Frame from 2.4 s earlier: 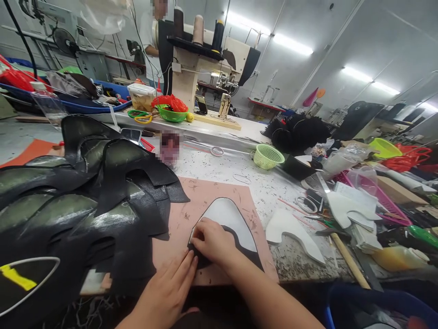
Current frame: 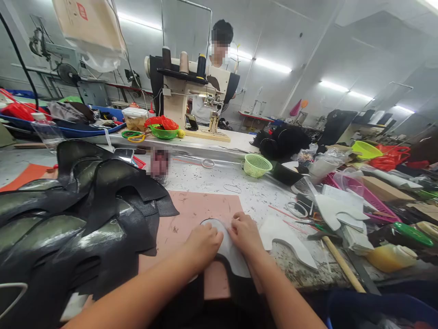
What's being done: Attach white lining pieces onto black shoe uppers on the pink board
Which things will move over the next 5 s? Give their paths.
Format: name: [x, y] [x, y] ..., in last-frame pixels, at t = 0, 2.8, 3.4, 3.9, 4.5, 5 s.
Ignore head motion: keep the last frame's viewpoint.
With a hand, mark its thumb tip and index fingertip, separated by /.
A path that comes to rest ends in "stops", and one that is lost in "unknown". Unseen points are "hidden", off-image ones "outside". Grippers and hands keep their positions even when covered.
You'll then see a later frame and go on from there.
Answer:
white lining piece: [224, 239] hidden outside hidden hidden hidden
black shoe upper: [123, 181] [122, 176] [226, 228] [226, 228] [204, 248] [204, 246]
white lining piece: [282, 231] [282, 228] [274, 236] [291, 280] [200, 230] [200, 230]
left hand: [209, 245]/[212, 247] [114, 165]/[105, 165] [249, 221]/[247, 209] [275, 235]/[289, 258] [188, 235]/[186, 222] [185, 235]/[190, 228]
right hand: [234, 227]/[233, 232] [289, 224]/[276, 220] [288, 240]/[292, 240] [312, 296]/[299, 267] [216, 233]/[208, 225] [214, 231]/[206, 224]

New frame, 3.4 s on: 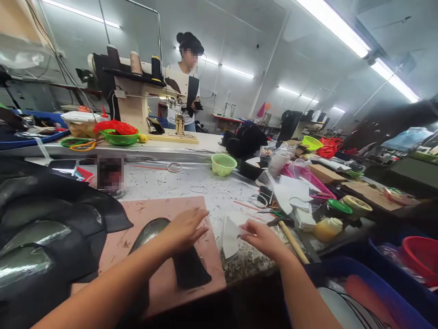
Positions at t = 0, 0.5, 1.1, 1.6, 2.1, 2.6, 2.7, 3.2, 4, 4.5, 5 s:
black shoe upper: [159, 238] [159, 238] [152, 266] [155, 263] [157, 263] [145, 274] [142, 278] [134, 296] [132, 268] [129, 282] [132, 273]
white lining piece: [231, 236] [231, 278] [153, 245] [155, 245] [157, 244] [146, 249] [140, 255] [136, 265] [147, 239] [146, 242] [146, 246]
left hand: [203, 226]/[205, 214] [217, 237]/[237, 256] [135, 255]/[139, 239] [136, 255]/[145, 245] [138, 255]/[146, 246] [138, 254]/[146, 248] [133, 262]/[138, 259] [108, 295]/[116, 299] [108, 327]/outside [100, 290]/[118, 285] [105, 305]/[106, 315]
right hand: [242, 237]/[246, 237] [246, 291]/[237, 264] [171, 245]/[164, 239] [172, 243]/[163, 237] [178, 250]/[173, 243] [150, 243]/[145, 233] [140, 253]/[139, 234] [139, 262]/[138, 238] [151, 230]/[152, 235] [141, 255]/[125, 252] [154, 254]/[132, 250]

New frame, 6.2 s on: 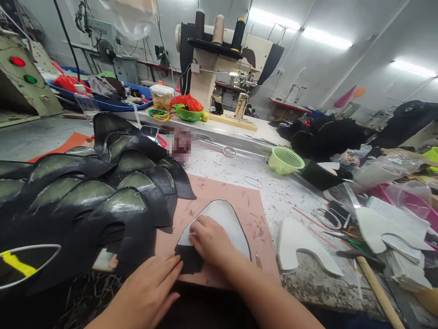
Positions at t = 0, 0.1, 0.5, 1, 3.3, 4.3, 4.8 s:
black shoe upper: [193, 258] [190, 262] [222, 244] [222, 246] outside hidden hidden
white lining piece: [222, 218] [219, 217] [215, 218] [210, 220] outside hidden hidden
right hand: [193, 232]/[191, 231] [188, 239]/[185, 242] [185, 240]/[184, 244] [183, 248]/[181, 254] outside [306, 236]/[301, 232] [311, 238]/[300, 236]

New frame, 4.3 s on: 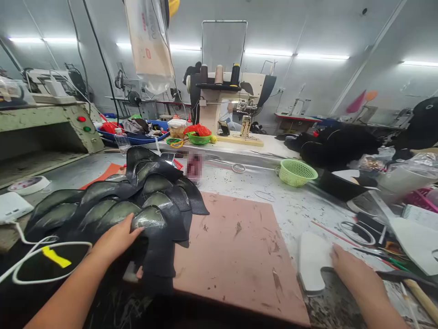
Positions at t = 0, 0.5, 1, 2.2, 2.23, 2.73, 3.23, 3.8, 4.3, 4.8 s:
black shoe upper: [151, 228] [153, 222] [247, 242] [254, 244] [256, 244] [242, 233] stops
white lining piece: [315, 253] [315, 253] [315, 253] [315, 253] [315, 253] [312, 252] [321, 247] [309, 255] [341, 258] [337, 328]
left hand: [139, 224]/[131, 215] [136, 212]/[139, 210] [232, 232]/[243, 227] [270, 225]/[271, 226] [275, 227]/[276, 227] [317, 247]/[300, 226] [316, 249]/[307, 229] [318, 249]/[316, 240] [327, 261]/[323, 258] [305, 300]/[302, 312]
right hand: [333, 253]/[328, 250] [339, 255]/[326, 253] [284, 244]/[275, 238] outside outside [339, 279]/[346, 288] [349, 304]/[338, 299] [320, 237]/[308, 225] [329, 234]/[322, 242] [311, 248]/[293, 240]

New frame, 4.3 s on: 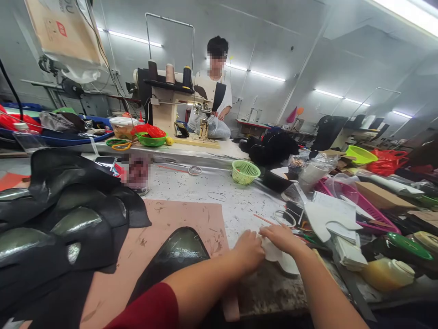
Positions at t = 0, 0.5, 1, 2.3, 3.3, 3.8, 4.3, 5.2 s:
black shoe upper: [179, 250] [179, 250] [181, 275] [185, 269] [184, 271] [159, 300] [191, 286] [181, 287]
white lining piece: [274, 250] [257, 328] [185, 252] [199, 256] [182, 252] [171, 261] [189, 252] [185, 253]
left hand: [262, 257]/[261, 254] [228, 311]/[227, 324] [167, 254]/[175, 245] [191, 245]/[202, 244] [168, 287]/[177, 254] outside outside outside
right hand: [263, 231]/[260, 239] [242, 250]/[232, 244] [198, 253]/[190, 246] [217, 278]/[214, 275] [186, 247]/[177, 235] [164, 263]/[167, 247] [144, 297]/[143, 297] [154, 290]/[148, 295]

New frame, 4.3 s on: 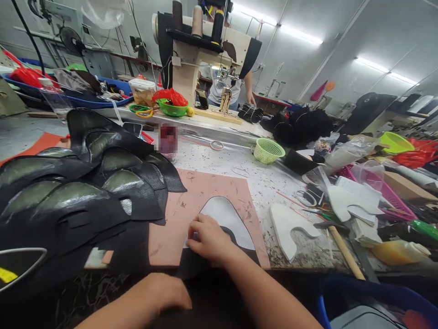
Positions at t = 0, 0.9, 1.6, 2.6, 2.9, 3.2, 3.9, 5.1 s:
black shoe upper: [229, 238] [224, 237] [220, 231] [233, 247] [233, 243] [236, 241] [217, 227] [216, 226]
white lining piece: [222, 213] [218, 214] [219, 213] [229, 219] [226, 215] [229, 215] [218, 207] [218, 207]
left hand: [181, 296]/[184, 305] [176, 275]/[187, 266] [190, 275]/[184, 267] [238, 235]/[230, 199] [234, 216]/[235, 205] [231, 246]/[235, 208] [245, 261]/[252, 236] [245, 257]/[246, 249]
right hand: [189, 242]/[189, 242] [195, 238]/[193, 241] [230, 191]/[228, 193] unknown

